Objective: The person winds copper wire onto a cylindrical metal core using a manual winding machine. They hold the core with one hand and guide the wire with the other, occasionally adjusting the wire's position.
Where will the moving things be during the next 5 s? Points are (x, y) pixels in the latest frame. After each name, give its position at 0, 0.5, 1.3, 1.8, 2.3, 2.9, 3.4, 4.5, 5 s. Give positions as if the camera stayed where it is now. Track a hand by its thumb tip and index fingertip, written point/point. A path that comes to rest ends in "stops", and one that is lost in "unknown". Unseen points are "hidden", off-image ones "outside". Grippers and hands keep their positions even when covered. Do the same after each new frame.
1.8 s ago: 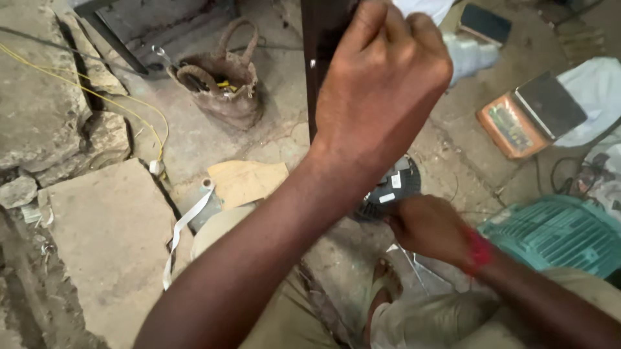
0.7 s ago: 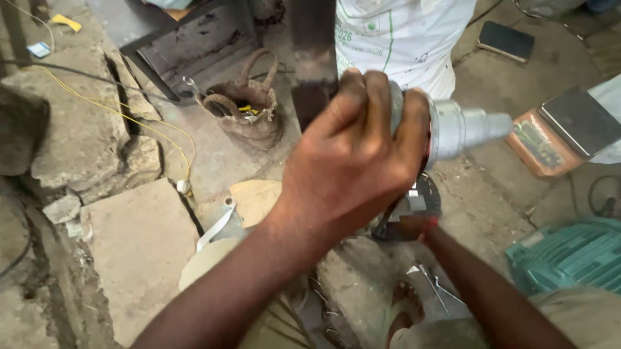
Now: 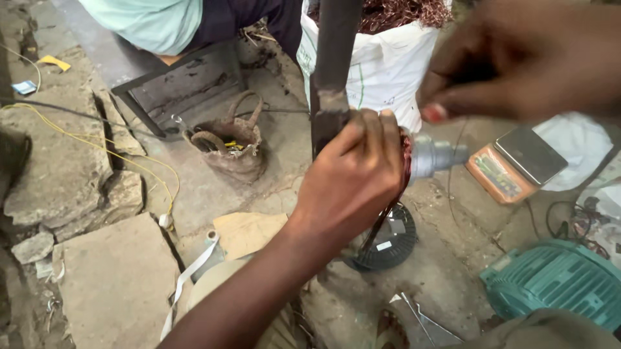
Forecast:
metal winding frame with stepped cylinder: (419, 156) (393, 160) (412, 138) (413, 185) (403, 179) (415, 198) (405, 167) (405, 163) (391, 184)
copper wire: (406, 165) (387, 183) (389, 174) (391, 167) (368, 255) (399, 169) (387, 136) (405, 261) (406, 252)
left hand: (379, 154)/(378, 111) (375, 143)/(368, 126) (373, 135)/(374, 118) (385, 179)/(386, 151) (394, 163)/(373, 147) (389, 187)/(386, 161) (370, 162)/(374, 136) (368, 150)/(373, 135) (358, 170)/(353, 155)
right hand: (437, 126)/(437, 122) (364, 125)/(358, 126) (405, 278)/(394, 270) (362, 150)/(353, 153) (380, 289)/(389, 291) (360, 168)/(353, 169) (403, 286)/(396, 281) (432, 269)/(432, 267) (352, 170)/(345, 174)

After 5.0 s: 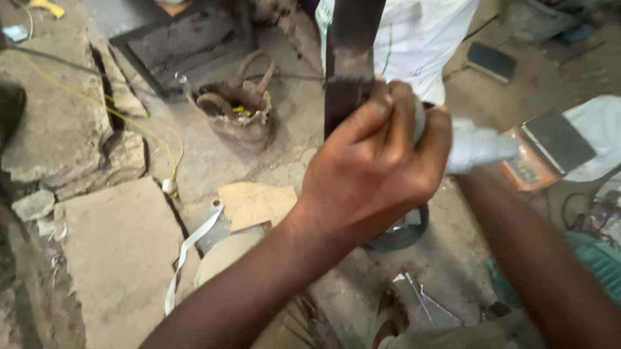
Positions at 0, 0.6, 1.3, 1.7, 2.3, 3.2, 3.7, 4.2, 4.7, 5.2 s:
metal winding frame with stepped cylinder: (459, 146) (466, 126) (453, 130) (454, 124) (448, 133) (470, 160) (460, 129) (464, 147) (466, 132) (469, 162)
copper wire: (440, 225) (451, 210) (444, 207) (440, 205) (431, 100) (448, 126) (416, 237) (430, 112) (382, 231) (429, 130)
left hand: (419, 128)/(415, 108) (407, 114)/(419, 93) (403, 124)/(406, 99) (396, 123)/(408, 97) (417, 114)/(407, 95) (443, 146)/(424, 117) (418, 118)/(423, 90) (433, 127)/(423, 104) (423, 122)/(426, 98) (444, 149)/(441, 119)
right hand: (380, 134)/(371, 138) (498, 207)/(497, 210) (370, 242)/(362, 239) (494, 201)/(485, 207) (372, 214)/(361, 208) (382, 157)/(375, 159) (458, 244)/(457, 242) (382, 152)/(371, 151) (481, 253)/(483, 255) (387, 148)/(374, 143)

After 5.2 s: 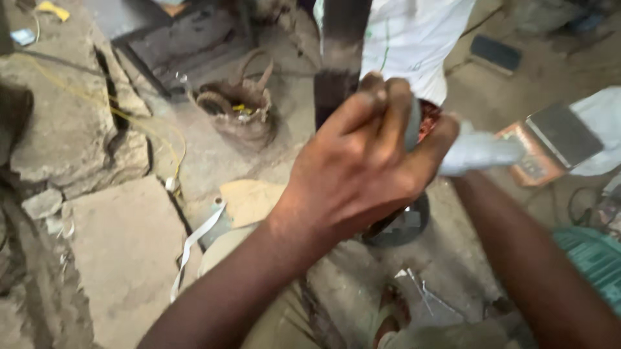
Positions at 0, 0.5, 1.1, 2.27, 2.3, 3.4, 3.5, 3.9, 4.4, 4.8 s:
metal winding frame with stepped cylinder: (459, 150) (469, 125) (452, 145) (450, 143) (450, 141) (451, 139) (444, 132) (471, 117) (451, 121) (438, 133)
copper wire: (428, 121) (438, 92) (424, 116) (432, 163) (436, 164) (443, 151) (451, 129) (447, 126) (436, 118) (421, 97)
left hand: (434, 138)/(431, 108) (421, 115)/(428, 91) (425, 134)/(428, 98) (419, 126)/(420, 94) (418, 124)/(417, 94) (420, 124)/(399, 103) (407, 115)/(394, 94) (413, 101)/(409, 87) (406, 104)/(396, 84) (399, 115)/(396, 92)
right hand: (386, 139)/(373, 135) (442, 243)/(435, 237) (380, 119)/(370, 120) (376, 137)/(369, 141) (373, 146)/(366, 149) (372, 147)/(362, 149) (371, 189)/(364, 190) (396, 252)/(395, 251) (444, 66)/(444, 69) (366, 170)/(359, 173)

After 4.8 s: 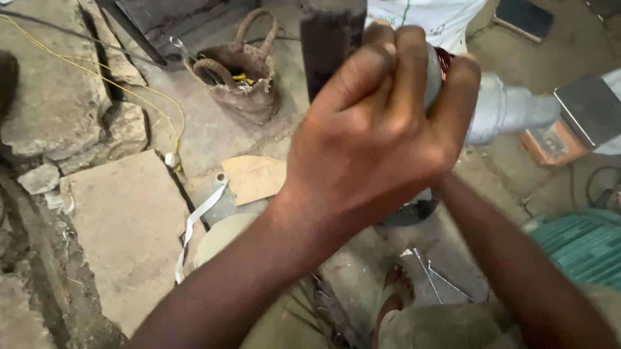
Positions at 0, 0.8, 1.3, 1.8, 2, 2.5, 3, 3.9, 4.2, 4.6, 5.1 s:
metal winding frame with stepped cylinder: (483, 109) (479, 78) (458, 115) (431, 108) (453, 92) (462, 57) (472, 89) (451, 94) (441, 51) (451, 50) (455, 74)
copper wire: (443, 64) (446, 120) (391, 126) (372, 120) (399, 102) (431, 92) (437, 96) (419, 104) (425, 74) (422, 96) (426, 81)
left hand: (433, 85)/(433, 55) (425, 72)/(423, 33) (398, 108)/(417, 50) (355, 89)/(386, 48) (388, 77)/(402, 38) (401, 38)/(398, 20) (400, 86)/(410, 14) (394, 68)/(397, 28) (377, 38)/(378, 23) (413, 27)/(388, 23) (392, 79)/(389, 5)
right hand: (377, 146)/(370, 149) (569, 114)/(582, 125) (373, 112)/(363, 111) (356, 185)/(353, 180) (366, 206)/(369, 204) (419, 233)/(407, 222) (448, 8)/(430, 17) (382, 196)/(377, 188) (369, 206)/(367, 205) (422, 213)/(423, 209) outside/(474, 9)

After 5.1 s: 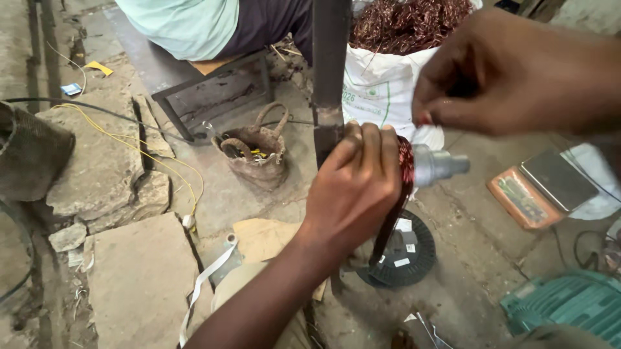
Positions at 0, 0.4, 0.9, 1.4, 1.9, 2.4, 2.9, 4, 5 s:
metal winding frame with stepped cylinder: (420, 165) (418, 181) (416, 171) (421, 153) (428, 172) (426, 189) (387, 190) (412, 166) (360, 200)
copper wire: (405, 167) (407, 192) (403, 173) (415, 165) (413, 182) (396, 195) (396, 195) (434, 164) (348, 202)
left hand: (381, 167)/(375, 126) (384, 165)/(387, 140) (383, 150)/(383, 135) (373, 141)/(382, 122) (386, 172)/(388, 133) (382, 178)/(397, 142) (350, 146)/(356, 109) (390, 129)/(370, 109) (330, 191)/(328, 139)
right hand: (435, 121)/(429, 125) (369, 181)/(364, 183) (375, 266)/(378, 271) (389, 279)/(391, 278) (438, 136)/(441, 138) (381, 163)/(369, 162) (389, 177)/(378, 170) (454, 259)/(456, 255) (354, 166)/(337, 154)

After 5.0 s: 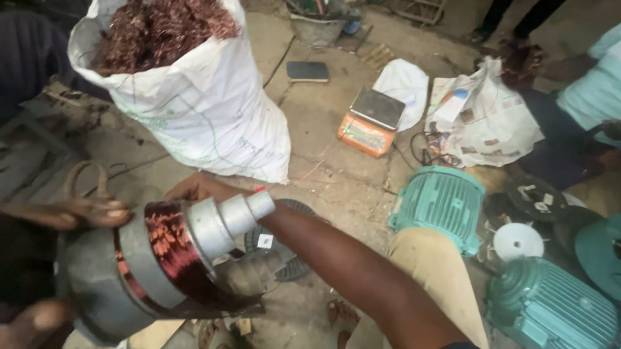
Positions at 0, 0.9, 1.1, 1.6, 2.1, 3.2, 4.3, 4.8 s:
metal winding frame with stepped cylinder: (150, 264) (168, 243) (176, 225) (184, 224) (170, 245) (172, 234) (165, 232) (167, 210)
copper wire: (177, 252) (292, 163) (279, 153) (228, 193) (298, 165) (293, 160) (284, 161) (227, 170)
left hand: (90, 286)/(65, 224) (124, 229)/(86, 195) (144, 211)/(104, 184) (149, 227)/(110, 177) (132, 238)/(87, 201) (133, 228)/(94, 183) (128, 228)/(88, 183) (133, 198)/(84, 166)
right hand: (156, 215)/(136, 211) (266, 274)/(269, 275) (284, 297)/(291, 291) (216, 159)/(221, 153) (251, 263)/(249, 262) (241, 244)/(238, 246) (225, 234)/(225, 237) (309, 252)/(311, 250)

